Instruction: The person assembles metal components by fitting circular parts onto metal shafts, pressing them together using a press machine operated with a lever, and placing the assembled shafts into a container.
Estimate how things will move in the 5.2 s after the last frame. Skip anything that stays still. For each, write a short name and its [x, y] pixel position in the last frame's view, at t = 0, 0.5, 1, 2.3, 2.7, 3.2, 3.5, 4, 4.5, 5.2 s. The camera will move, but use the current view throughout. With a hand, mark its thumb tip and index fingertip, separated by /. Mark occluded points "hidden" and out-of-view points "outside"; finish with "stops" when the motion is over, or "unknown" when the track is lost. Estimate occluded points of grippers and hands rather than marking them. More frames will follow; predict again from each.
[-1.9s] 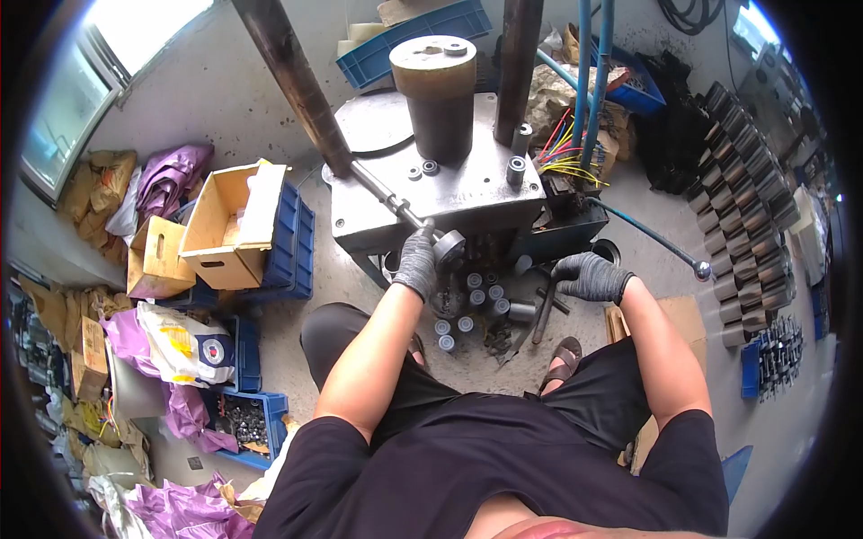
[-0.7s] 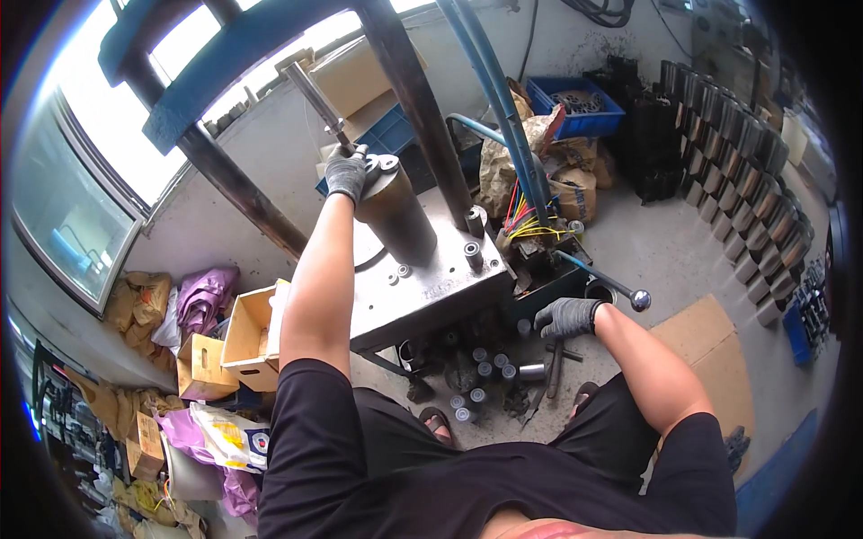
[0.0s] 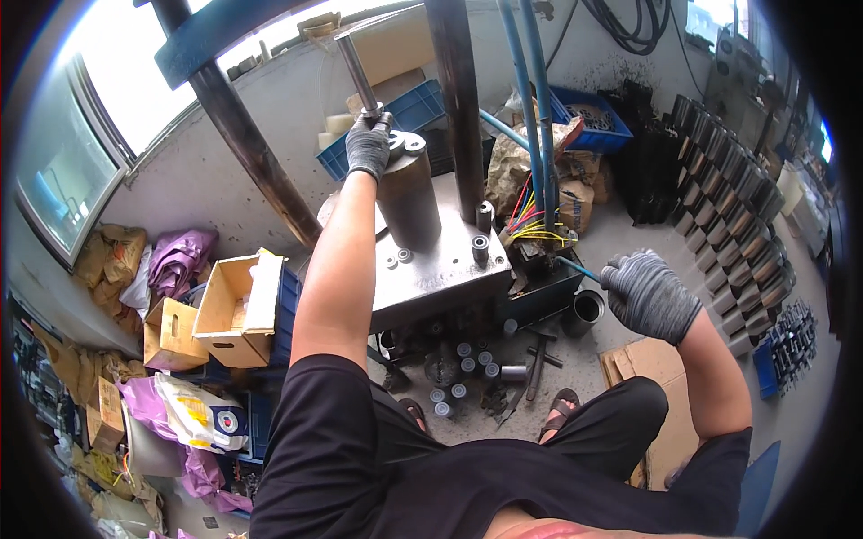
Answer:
blue press lever with ball knob: [593, 275] [592, 305] [592, 304] [590, 301] [591, 299] [595, 295] [592, 265] [597, 257] [591, 293] [594, 299]
right hand: [610, 302]/[608, 292] [584, 388]/[615, 371] [592, 370]/[613, 367] [595, 361]/[611, 363] [598, 358]/[609, 352] [609, 356]/[611, 345] [612, 260]/[612, 238] [617, 241]/[613, 212] [606, 359]/[607, 349] [607, 364]/[616, 361]

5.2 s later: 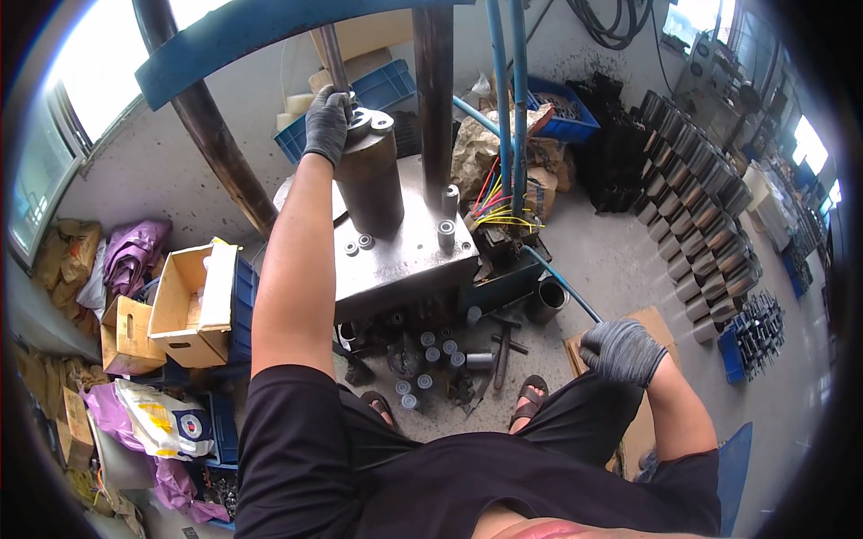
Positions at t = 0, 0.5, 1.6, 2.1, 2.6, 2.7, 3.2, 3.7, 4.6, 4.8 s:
steel shaft with round rotor: [347, 106] [347, 107] [350, 115] [349, 122] [349, 124] [349, 124] [349, 124] [349, 124] [349, 124] [339, 111]
small ball bearing: [365, 241] [365, 241] [365, 241] [365, 241] [365, 241] [365, 241] [364, 241] [393, 254] [473, 291] [474, 289]
blue press lever with ball knob: [566, 287] [568, 281] [574, 249] [570, 204] [565, 205] [566, 205] [576, 224] [572, 271] [589, 274] [589, 274]
left hand: [343, 96]/[351, 91] [343, 99]/[352, 92] [343, 99]/[352, 95] [332, 101]/[338, 91] [312, 99]/[313, 94] [308, 120]/[309, 111] [387, 261]/[374, 238] [393, 283]/[392, 261] [360, 152]/[358, 138] [339, 86]/[333, 86]
right hand: [584, 353]/[593, 349] [587, 339]/[590, 333] [600, 224]/[602, 208] [573, 121]/[577, 112] [573, 125]/[573, 112] [577, 130]/[575, 114] [594, 164]/[595, 155] [550, 316]/[540, 294] [473, 307]/[476, 279] [473, 304]/[476, 278]

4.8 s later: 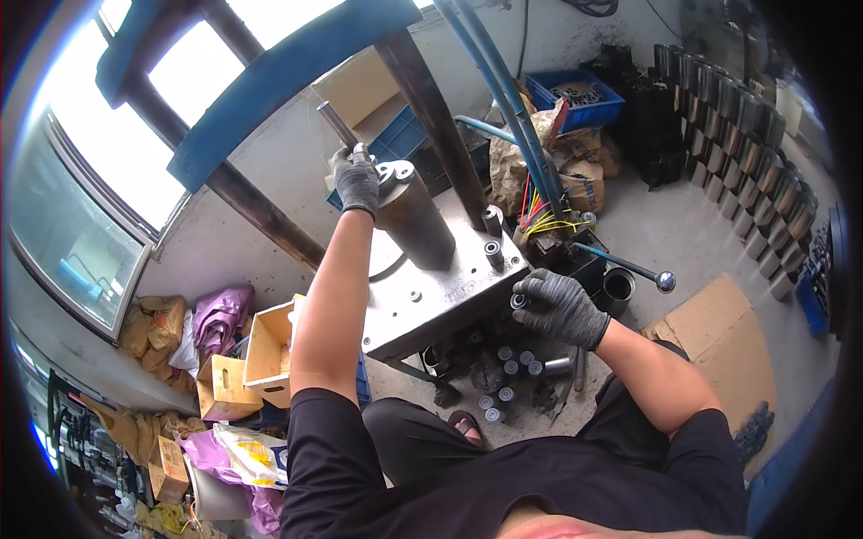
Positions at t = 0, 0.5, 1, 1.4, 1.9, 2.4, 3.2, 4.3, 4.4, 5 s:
steel shaft with round rotor: [371, 167] [385, 167] [383, 167] [367, 167] [370, 165] [371, 155] [366, 150] [379, 138] stops
long steel sleeve tube: [338, 125] [349, 128] [351, 127] [299, 176] [298, 185] [299, 153] [301, 127] [328, 90] [332, 90] [339, 86]
small ball bearing: [519, 300] [481, 235] [406, 171] [405, 175] [408, 172] [400, 175] stops
blue press lever with ball knob: [622, 263] [622, 263] [622, 263] [622, 263] [622, 263] [596, 258] [586, 194] [608, 251] stops
left hand: [363, 147]/[359, 147] [386, 157]/[377, 154] [391, 157]/[381, 154] [358, 156]/[337, 155] [356, 156]/[345, 156] [360, 145]/[351, 146] [358, 135]/[354, 132] [374, 119]/[370, 119] [378, 120]/[372, 119] [383, 118]/[376, 119]
right hand: [520, 315]/[519, 290] [482, 252]/[479, 239] [407, 171]/[406, 165] [402, 174]/[404, 164] [406, 174]/[408, 153] [583, 266]/[564, 251] [561, 120]/[560, 115] [634, 267]/[629, 246] [637, 281]/[628, 262] [630, 295]/[625, 283]

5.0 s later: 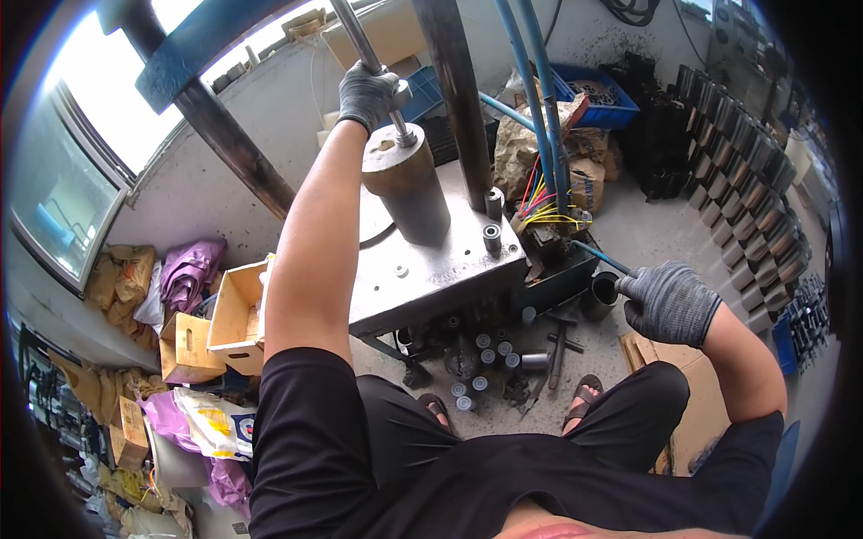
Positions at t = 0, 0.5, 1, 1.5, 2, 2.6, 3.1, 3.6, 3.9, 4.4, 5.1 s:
long steel sleeve tube: [356, 34] [359, 34] [359, 36] [362, 33] [361, 31] [365, 30] [362, 33] [361, 32] [364, 36] [368, 39] [371, 43]
blue press lever with ball knob: [610, 261] [609, 262] [612, 267] [614, 280] [614, 279] [615, 218] [613, 280] [612, 273] [613, 276] [617, 280] [620, 239]
right hand: [634, 307]/[629, 293] [637, 308]/[631, 298] [639, 326]/[636, 309] [637, 353]/[642, 346] [636, 346]/[643, 338] [623, 153]/[622, 135] [634, 352]/[637, 343] [631, 337]/[631, 325] [633, 344]/[636, 335] [634, 348]/[642, 343] [640, 198]/[640, 183]

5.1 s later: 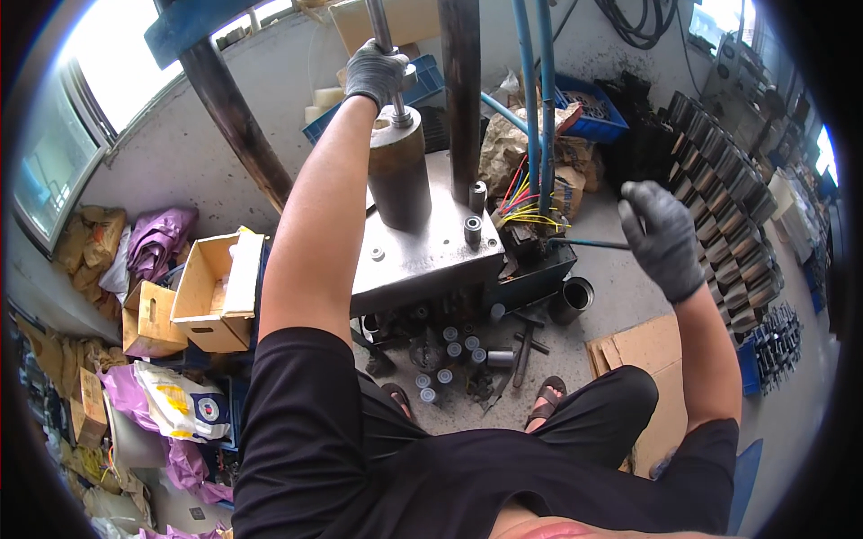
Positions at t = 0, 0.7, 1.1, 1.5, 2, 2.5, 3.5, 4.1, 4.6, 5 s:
steel shaft with round rotor: [396, 80] [415, 166] [446, 276] [448, 278] [473, 333] [515, 321] [547, 300] [523, 320] [517, 314] [596, 309]
long steel sleeve tube: [379, 23] [337, 165] [398, 240] [394, 249] stops
small ball bearing: [402, 121] [456, 253] [476, 307] [481, 303] [504, 350] [524, 328] [560, 284] hidden hidden hidden
blue press lever with ball knob: [599, 244] [592, 209] [596, 255] [578, 265] [609, 274] stops
left hand: [404, 56]/[397, 54] [423, 163]/[407, 139] [435, 258]/[441, 251] [437, 258]/[448, 259] [462, 306]/[480, 311] [463, 285]/[471, 284] [497, 360]/[505, 354] [501, 306]/[508, 307] [480, 310]/[497, 315] [468, 366]/[477, 354]
right hand: [627, 204]/[629, 190] [600, 138]/[607, 135] [622, 251]/[623, 240] [570, 318]/[564, 302] [486, 357]/[493, 330] [518, 319]/[523, 308] [547, 290]/[551, 269] [523, 319]/[524, 297] [517, 304]/[520, 289] [601, 300]/[599, 283]

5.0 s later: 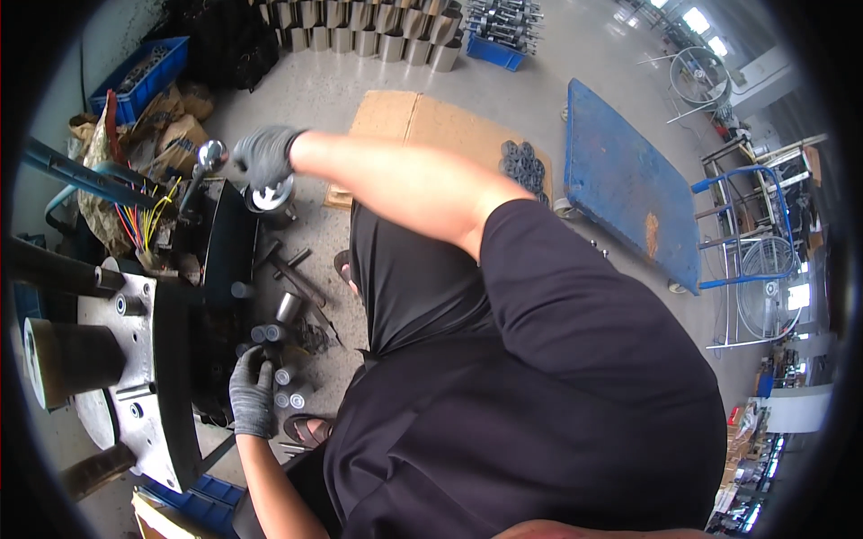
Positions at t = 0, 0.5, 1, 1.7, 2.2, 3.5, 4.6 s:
steel shaft with round rotor: [271, 193] [484, 152] [557, 234] [559, 247] [546, 252] hidden hidden
left hand: [269, 362]/[261, 344] [285, 366]/[281, 350] [291, 366]/[287, 354] [288, 370]/[284, 360] [286, 378]/[281, 368] [292, 350]/[285, 337] unknown
right hand: [266, 181]/[253, 172] [476, 141]/[469, 120] [552, 224]/[550, 213] [555, 217]/[560, 222] [547, 215]/[556, 212] [522, 193]/[526, 187] [277, 272]/[276, 274]

